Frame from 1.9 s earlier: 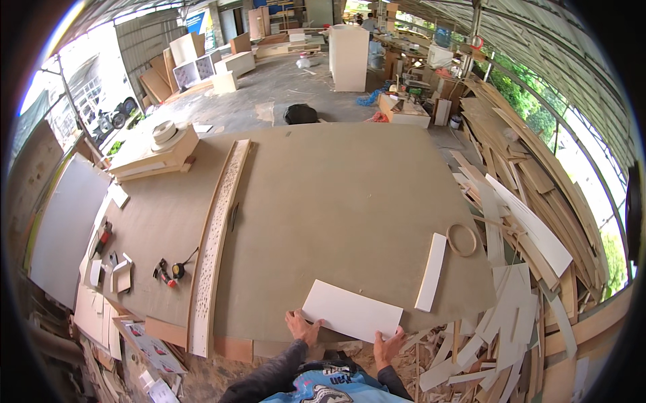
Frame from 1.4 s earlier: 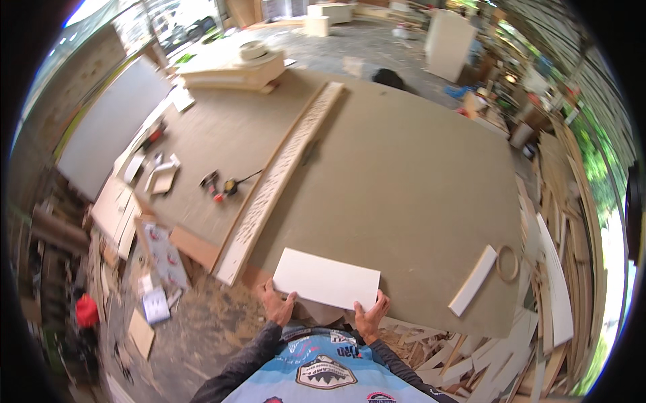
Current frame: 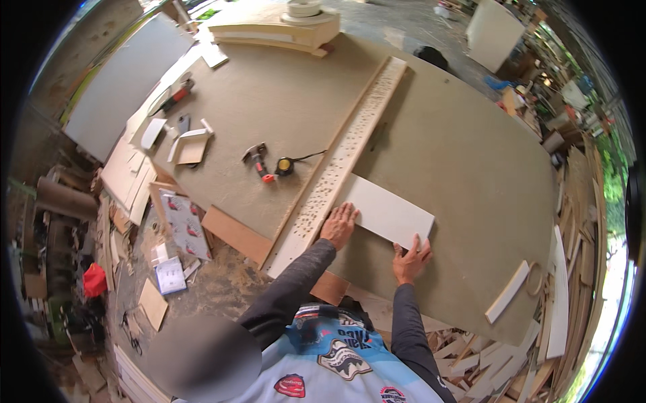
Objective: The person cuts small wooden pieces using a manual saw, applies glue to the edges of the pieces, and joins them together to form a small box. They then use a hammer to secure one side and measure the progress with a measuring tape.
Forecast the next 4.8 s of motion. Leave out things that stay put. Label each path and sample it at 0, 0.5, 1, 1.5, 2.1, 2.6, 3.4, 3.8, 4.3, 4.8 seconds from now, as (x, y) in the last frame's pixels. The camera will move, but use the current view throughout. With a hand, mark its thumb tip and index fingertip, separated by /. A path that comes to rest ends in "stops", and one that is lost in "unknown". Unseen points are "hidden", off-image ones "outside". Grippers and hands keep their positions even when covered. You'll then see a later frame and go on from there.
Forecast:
white rectangular board: (389, 213) (387, 214) (387, 214) (387, 214) (387, 214) (386, 214) (392, 203) (394, 198) (400, 184) (403, 178)
black push stick: (184, 125) (184, 125) (184, 125) (189, 140) (198, 149) (295, 222) (311, 238) (318, 227) (328, 209) (332, 201)
small partly built wooden box: (190, 147) (190, 147) (193, 146) (240, 122) stops
left hand: (348, 224)/(356, 210) (259, 193)/(259, 190) (187, 157)/(170, 165) (199, 151)/(190, 153) (200, 162)/(198, 153) (265, 245)/(285, 213) (303, 239)/(318, 208) (308, 235)/(323, 198) (319, 217)/(333, 183) (322, 208)/(338, 176)
right hand: (397, 243)/(419, 235) (377, 241)/(393, 227) (366, 231)/(386, 219) (368, 234)/(390, 224) (374, 242)/(387, 226) (365, 230)/(379, 214) unknown

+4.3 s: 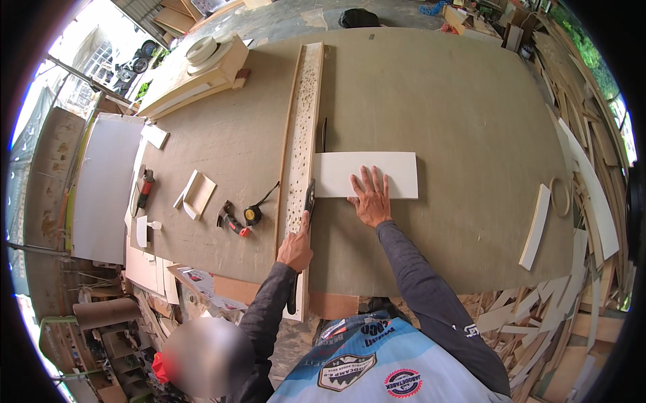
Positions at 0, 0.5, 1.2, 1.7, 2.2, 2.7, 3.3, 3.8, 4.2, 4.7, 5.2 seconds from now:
white rectangular board: (365, 174) (365, 167) hidden hidden hidden hidden (373, 129) (415, 182) (413, 182) (414, 181) (394, 192)
black push stick: (301, 242) (300, 232) (301, 218) (302, 207) (302, 198) (301, 190) (303, 173) (308, 128) (306, 113) (313, 130) (280, 263)
small white wood strip: hidden hidden hidden hidden hidden hidden (324, 116) (330, 90) (330, 91) (444, 122) (444, 122)
left hand: (302, 249)/(299, 210) (301, 238)/(301, 201) (303, 223)/(301, 190) (302, 214)/(302, 179) (301, 204)/(304, 171) (302, 195)/(304, 164) (301, 175)/(306, 149) (309, 128)/(317, 109) (310, 107)/(310, 98) (316, 133)/(318, 108) (281, 267)/(278, 233)

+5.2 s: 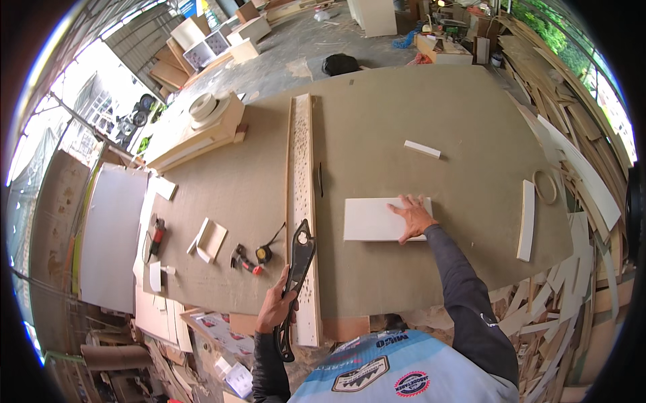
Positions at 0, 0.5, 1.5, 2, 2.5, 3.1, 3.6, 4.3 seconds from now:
white rectangular board: (388, 219) (359, 229) hidden hidden (355, 202) hidden hidden (353, 175)
black push stick: (292, 287) (299, 308) (306, 288) (306, 273) (305, 264) (305, 254) (304, 245) (304, 234)
left hand: (293, 295)/(287, 266) (299, 314)/(295, 285) (306, 290)/(303, 262) (308, 275)/(304, 246) (306, 268)/(303, 238) (306, 256)/(304, 227) (305, 244)/(303, 217) (307, 233)/(304, 207)
right hand: (403, 244)/(389, 206) (361, 256)/(354, 232) unknown

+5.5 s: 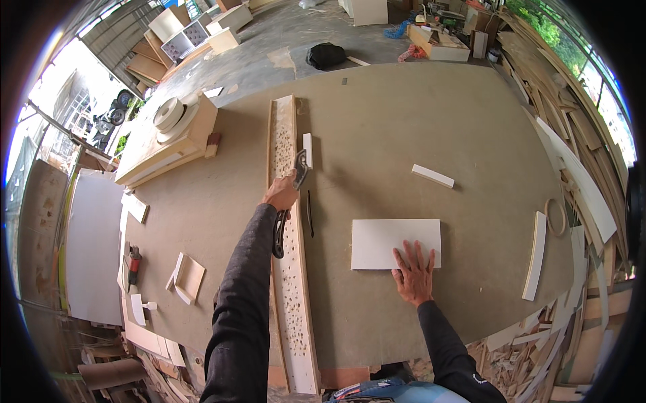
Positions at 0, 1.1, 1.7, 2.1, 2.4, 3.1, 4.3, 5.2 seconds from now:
white rectangular board: (396, 244) (395, 244) (381, 247) (352, 272) (352, 267) (349, 259) (345, 237) hidden
black push stick: (289, 198) (313, 195) (282, 368) (298, 374) (304, 364) (302, 337) (296, 315) (296, 298)
small white wood strip: (308, 150) (414, 166) stops
left hand: (288, 192)/(295, 171) (317, 196)/(323, 166) (287, 375)/(273, 348) (301, 379)/(291, 351) (305, 366)/(299, 338) (303, 340)/(296, 310) (297, 317)/(294, 286) (296, 299)/(292, 266)
right hand: (395, 270)/(395, 250) (390, 272)/(393, 247) (395, 276)/(384, 228) (361, 298)/(350, 263) (351, 292)/(349, 274) (350, 282)/(346, 265) (346, 259)/(342, 242) unknown

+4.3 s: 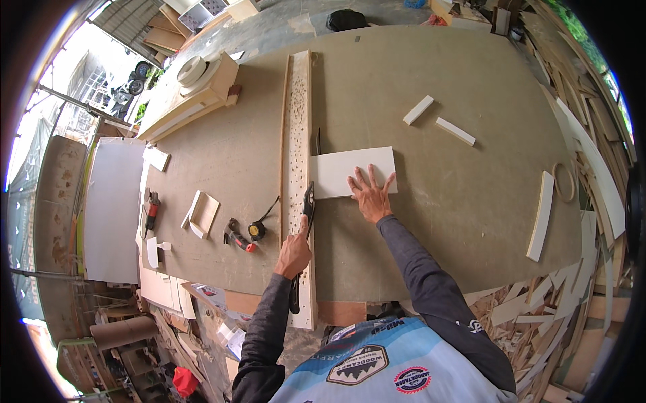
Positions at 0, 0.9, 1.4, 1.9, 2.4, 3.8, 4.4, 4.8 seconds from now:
white rectangular board: (353, 173) hidden hidden hidden (356, 136) (396, 165) (366, 207) (352, 202)
black push stick: (301, 244) (302, 226) (301, 215) (301, 208) (302, 190) (297, 164) (277, 292) (289, 286)
small white wood strip: hidden hidden hidden hidden (314, 129) (425, 124) stops
left hand: (301, 246)/(300, 214) (302, 227)/(301, 196) (301, 215)/(301, 185) (301, 206)/(301, 178) (300, 188)/(301, 163) (302, 164)/(303, 136) (280, 297)/(274, 267) (291, 290)/(288, 259)

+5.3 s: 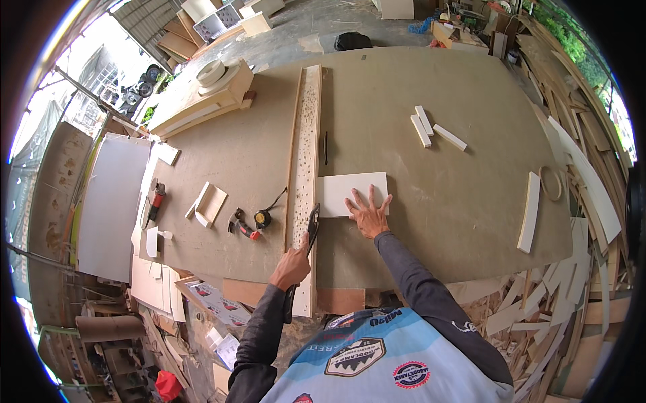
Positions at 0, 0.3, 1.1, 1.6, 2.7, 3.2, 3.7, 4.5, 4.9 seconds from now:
white rectangular board: (352, 194) (351, 192) (351, 177) (351, 172) hidden (350, 150) (354, 143) (398, 176) (396, 175)
black push stick: (301, 259) (304, 255) (304, 238) (304, 231) (306, 213) (306, 204) (307, 192) (308, 131) (338, 124)
small white wood strip: hidden hidden hidden hidden hidden hidden (321, 138) (331, 105) (381, 112)
left hand: (301, 262)/(302, 234) (303, 258)/(303, 230) (307, 239)/(305, 212) (304, 233)/(304, 205) (306, 212)/(306, 185) (308, 202)/(306, 177) (310, 190)/(308, 167) (312, 124)/(316, 116) (339, 122)/(347, 112)
right hand: (351, 216)/(346, 201) (349, 214)/(345, 199) (349, 198)/(344, 183) (349, 191)/(345, 178) unknown

